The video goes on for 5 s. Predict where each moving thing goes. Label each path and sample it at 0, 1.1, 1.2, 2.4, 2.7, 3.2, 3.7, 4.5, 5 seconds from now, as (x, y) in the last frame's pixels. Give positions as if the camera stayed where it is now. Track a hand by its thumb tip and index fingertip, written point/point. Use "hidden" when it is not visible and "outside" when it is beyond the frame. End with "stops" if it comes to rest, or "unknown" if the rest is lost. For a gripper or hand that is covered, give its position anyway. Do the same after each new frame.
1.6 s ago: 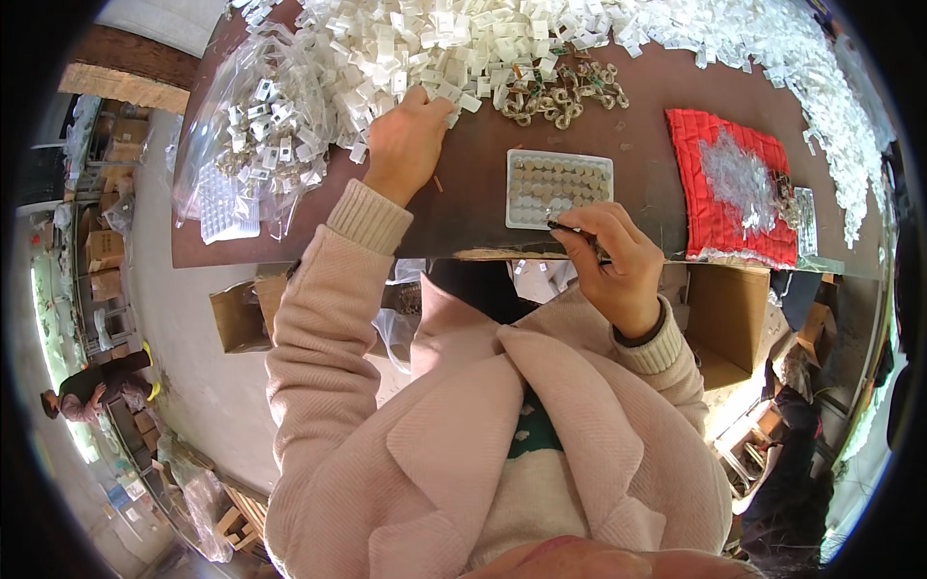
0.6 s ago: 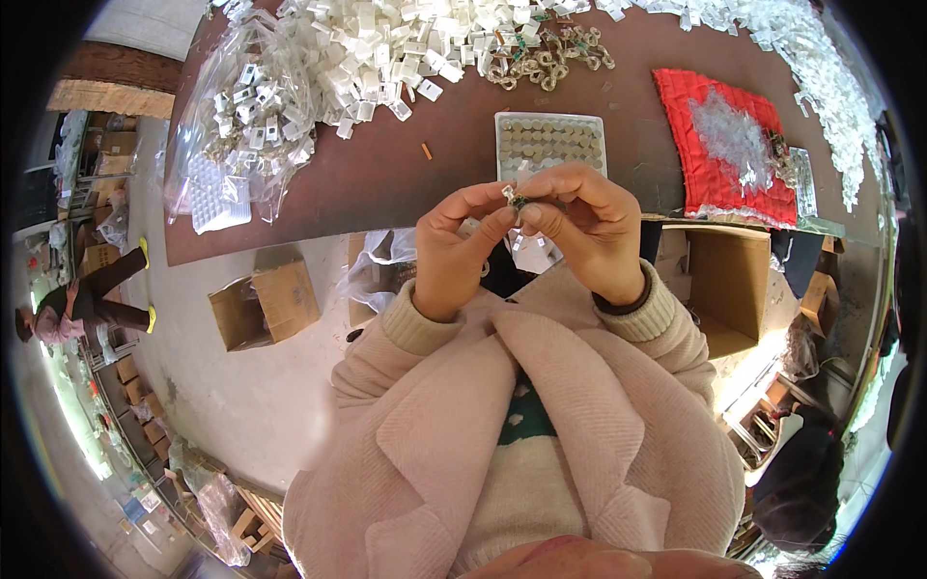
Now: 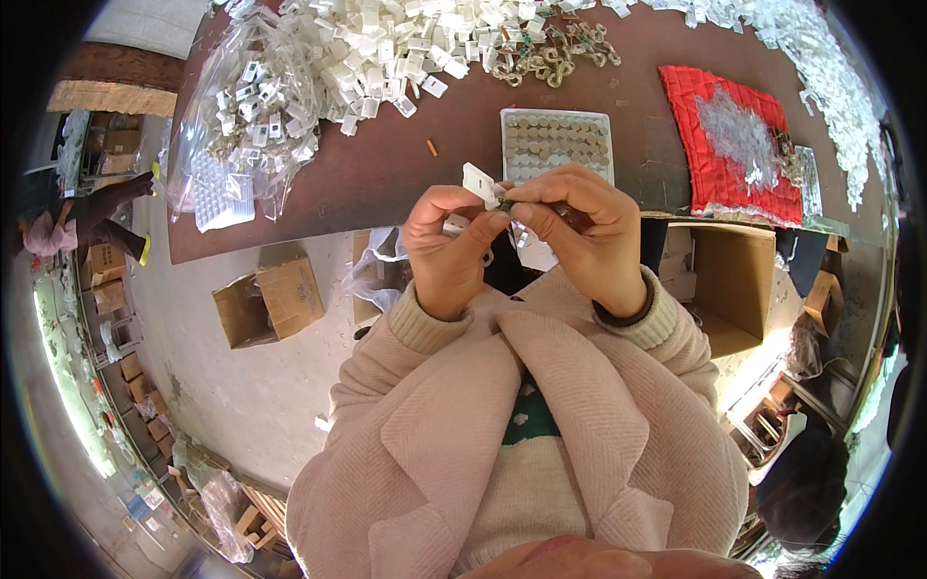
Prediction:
white plastic battery case: (482, 188) (471, 184) (470, 182) (518, 180) (518, 182) (514, 181) (493, 173) (456, 204) (525, 182)
coiled LED string with circuit board: (510, 206) (510, 221) (507, 223) (523, 240) (524, 243) (516, 253) (501, 250) (469, 275) (522, 253)
left hand: (499, 218)/(474, 198) (480, 212)/(459, 197) (476, 213)/(458, 197) (502, 203)/(508, 179) (502, 202)/(512, 182) (499, 196)/(513, 185) (478, 189)/(489, 178) (440, 220)/(452, 206) (504, 199)/(516, 180)
right hand: (519, 213)/(514, 191) (511, 210)/(529, 191) (509, 210)/(529, 191) (554, 194)/(547, 179) (545, 200)/(535, 183) (539, 209)/(528, 189) (596, 153)/(594, 138) (613, 167)/(611, 154) (597, 168)/(595, 156)

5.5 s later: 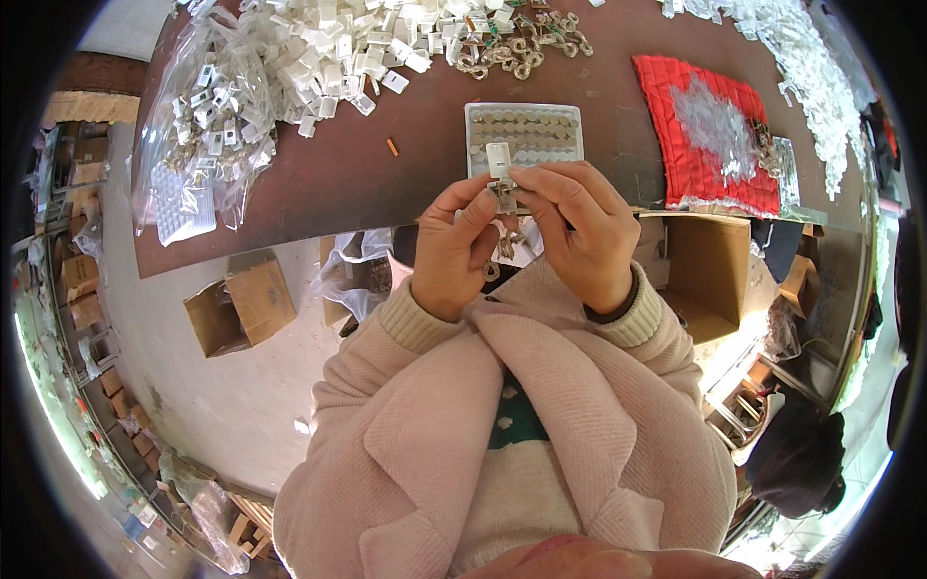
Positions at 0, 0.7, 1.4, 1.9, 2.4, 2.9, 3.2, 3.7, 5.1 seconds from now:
white plastic battery case: (501, 175) (417, 175) (351, 184) (349, 187) (353, 188) (348, 189) (391, 174) (453, 177) (422, 154)
coiled LED string with circuit board: (501, 250) (431, 257) (378, 251) (373, 251) (376, 252) (374, 256) (406, 253) (461, 259) (438, 229)
left hand: (479, 196)/(494, 175) (399, 196)/(416, 179) (343, 204)/(351, 190) (342, 208)/(346, 195) (346, 209)/(350, 194) (342, 212)/(348, 196) (378, 200)/(383, 179) (437, 200)/(439, 181) (402, 176)/(427, 159)
right hand: (530, 197)/(518, 175) (433, 187)/(410, 169) (376, 101)/(349, 99) (402, 70)/(390, 70) (400, 71)/(394, 72) (378, 85)/(379, 83) (411, 170)/(400, 162) (480, 191)/(463, 177) (797, 181)/(799, 180)

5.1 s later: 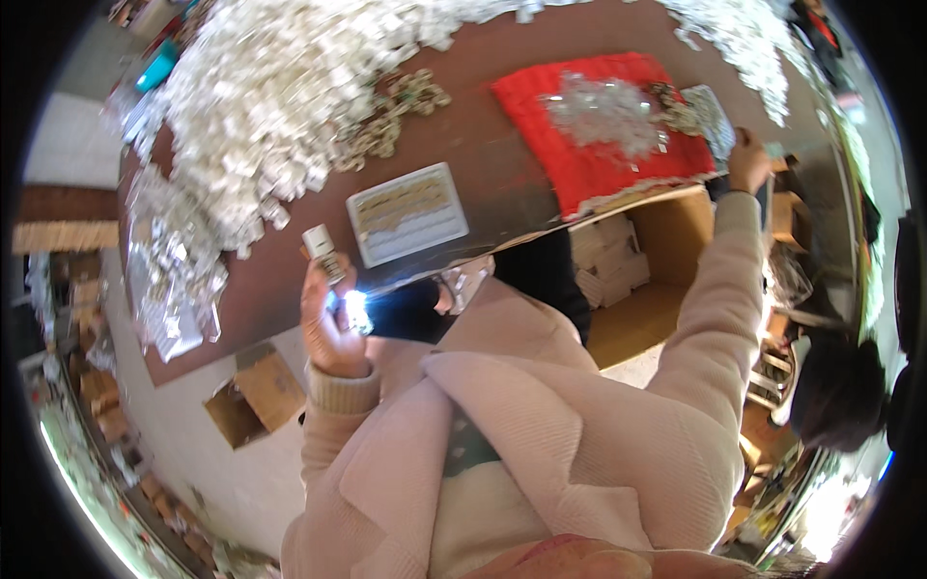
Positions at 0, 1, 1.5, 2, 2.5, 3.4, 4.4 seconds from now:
white plastic battery case: (324, 253) (372, 282) (369, 285) (386, 278) (389, 275) (380, 289) (383, 291)
coiled LED string with circuit board: (355, 311) (394, 334) (400, 333) (405, 323) (406, 322) (401, 336) (405, 326)
left hand: (310, 278)/(333, 254) (353, 288)/(375, 263) (353, 282)/(385, 255) (368, 275)/(386, 268) (370, 272)/(384, 266) (367, 296)/(375, 272) (374, 297)/(370, 279)
right hand: (730, 125)/(733, 123) (379, 284)/(362, 271) (376, 296)/(359, 289) (542, 184)/(535, 169) (587, 147)/(592, 144) (395, 276)/(388, 268) (391, 280)/(383, 275)

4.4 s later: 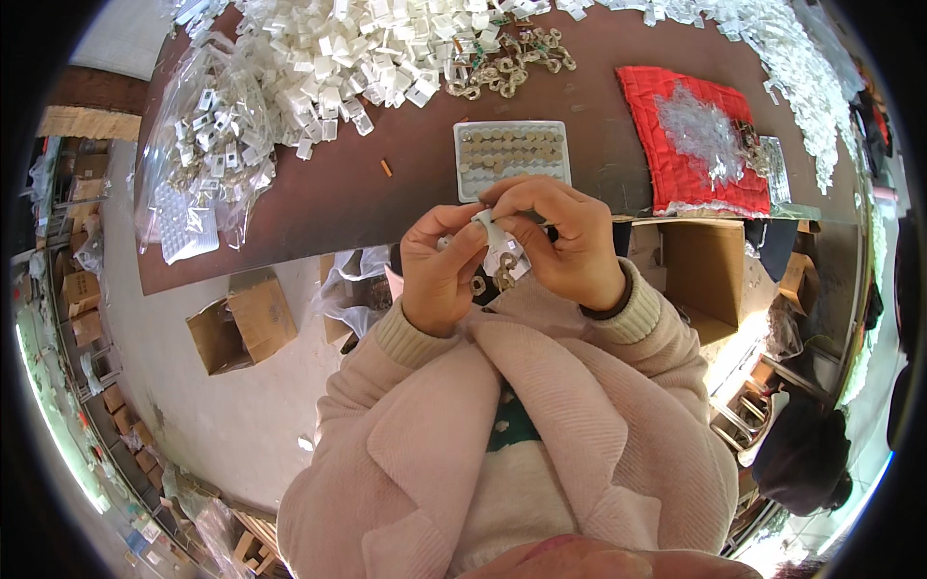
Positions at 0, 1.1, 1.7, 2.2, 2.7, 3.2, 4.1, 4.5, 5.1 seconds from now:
white plastic battery case: (490, 229) (472, 209) (446, 187) hidden hidden hidden hidden hidden hidden
coiled LED string with circuit board: (500, 272) (461, 267) (454, 263) hidden hidden hidden hidden hidden hidden
coiled LED string with circuit board: hidden (582, 88) (517, 236) (471, 231) (496, 206) (507, 210) (472, 223) (466, 228) (454, 229)
left hand: (473, 233)/(473, 213) (456, 207)/(464, 204) (440, 194)/(452, 170) (459, 219)/(466, 196) (160, 104)/(149, 97) (374, 125)/(358, 126) (442, 225)/(427, 198) (449, 241)/(428, 226) (441, 239)/(417, 227)
right hand: (505, 219)/(503, 211) (593, 81)/(589, 70) (534, 225)/(527, 203) (493, 224)/(483, 211) (506, 213)/(505, 200) (516, 216)/(512, 202) (488, 222)/(483, 209) (477, 232)/(469, 218) (472, 233)/(454, 205)

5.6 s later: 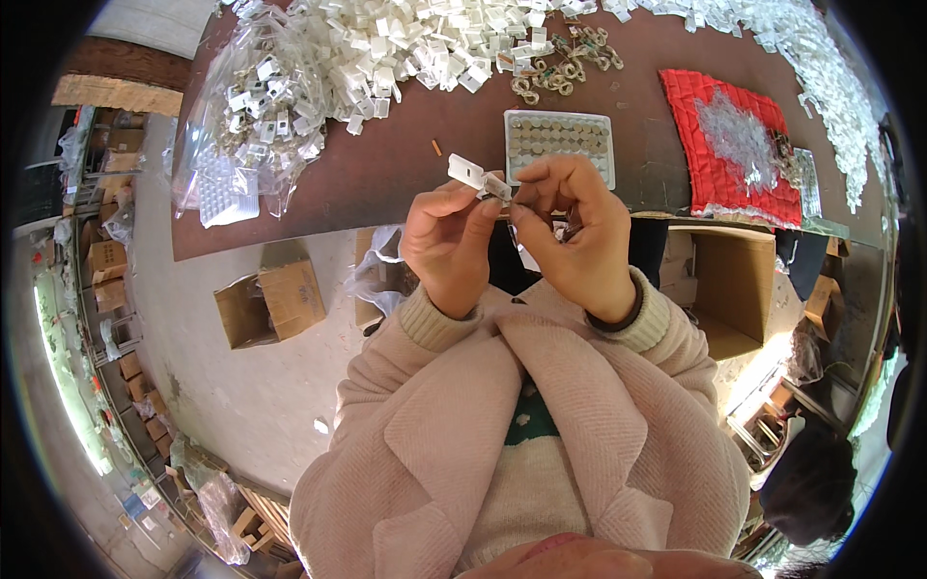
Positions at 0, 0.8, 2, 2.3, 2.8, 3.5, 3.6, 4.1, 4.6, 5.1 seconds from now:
white plastic battery case: (479, 178) (451, 173) (507, 176) (495, 170) (480, 175) (487, 174) (490, 178) (499, 199) (489, 197) (522, 197)
coiled LED string with circuit board: (556, 229) (492, 239) (524, 248) (514, 252) (496, 243) (501, 252) (502, 255) (508, 254) (512, 254) hidden
left hand: (489, 208)/(468, 194) (447, 192)/(442, 180) (494, 199)/(495, 182) (488, 195)/(487, 182) (469, 191)/(467, 180) (472, 194)/(477, 184) (474, 197)/(479, 186) (469, 198)/(489, 185) (466, 192)/(496, 175) (496, 186)/(532, 184)
right hand: (517, 211)/(525, 176) (589, 178)/(585, 163) (538, 198)/(527, 177) (524, 211)/(502, 184) (529, 159)/(516, 143) (509, 207)/(495, 183) (513, 207)/(502, 179) (508, 217)/(503, 195) (508, 209)/(500, 200) (545, 217)/(544, 202)

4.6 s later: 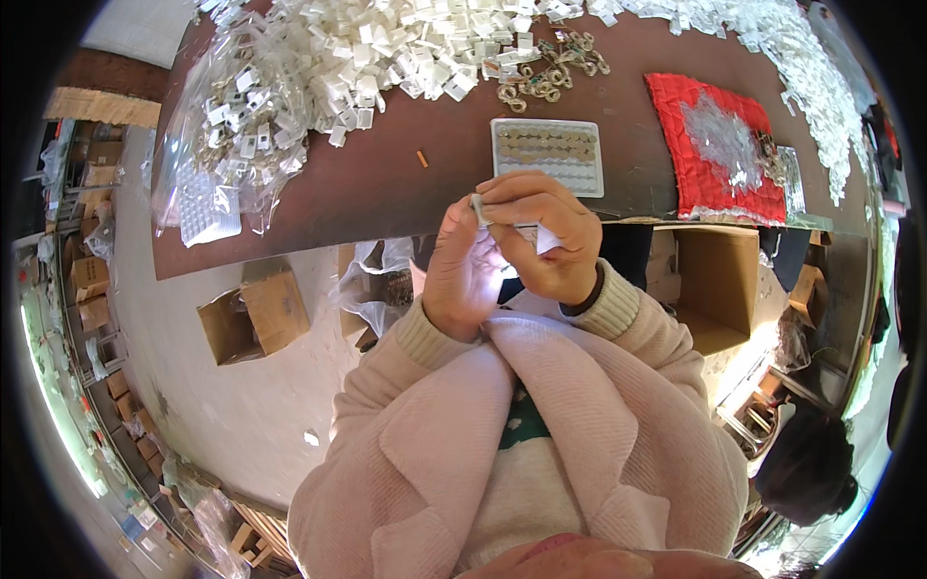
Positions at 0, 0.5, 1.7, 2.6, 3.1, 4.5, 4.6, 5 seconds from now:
white plastic battery case: (479, 210) (512, 208) (547, 215) (543, 222) (515, 208) (429, 196) (430, 205) (434, 215)
coiled LED string with circuit board: (504, 266) hidden (561, 260) (534, 261) (504, 256) hidden hidden hidden
coiled LED string with circuit board: hidden hidden hidden hidden hidden (473, 134) (468, 174) (483, 187)
left hand: (456, 205)/(485, 186) (486, 198)/(520, 193) (532, 206)/(543, 204) (527, 222)/(529, 206) (497, 204)/(504, 187) (456, 188)/(451, 171) (469, 194)/(453, 171) (466, 201)/(462, 192)
right hand: (499, 222)/(492, 214) (536, 229)/(536, 214) (709, 173)/(709, 162) (573, 222)/(571, 211) (543, 191)/(542, 181) (492, 137)/(487, 120) (494, 173)/(485, 158) (503, 198)/(494, 173)

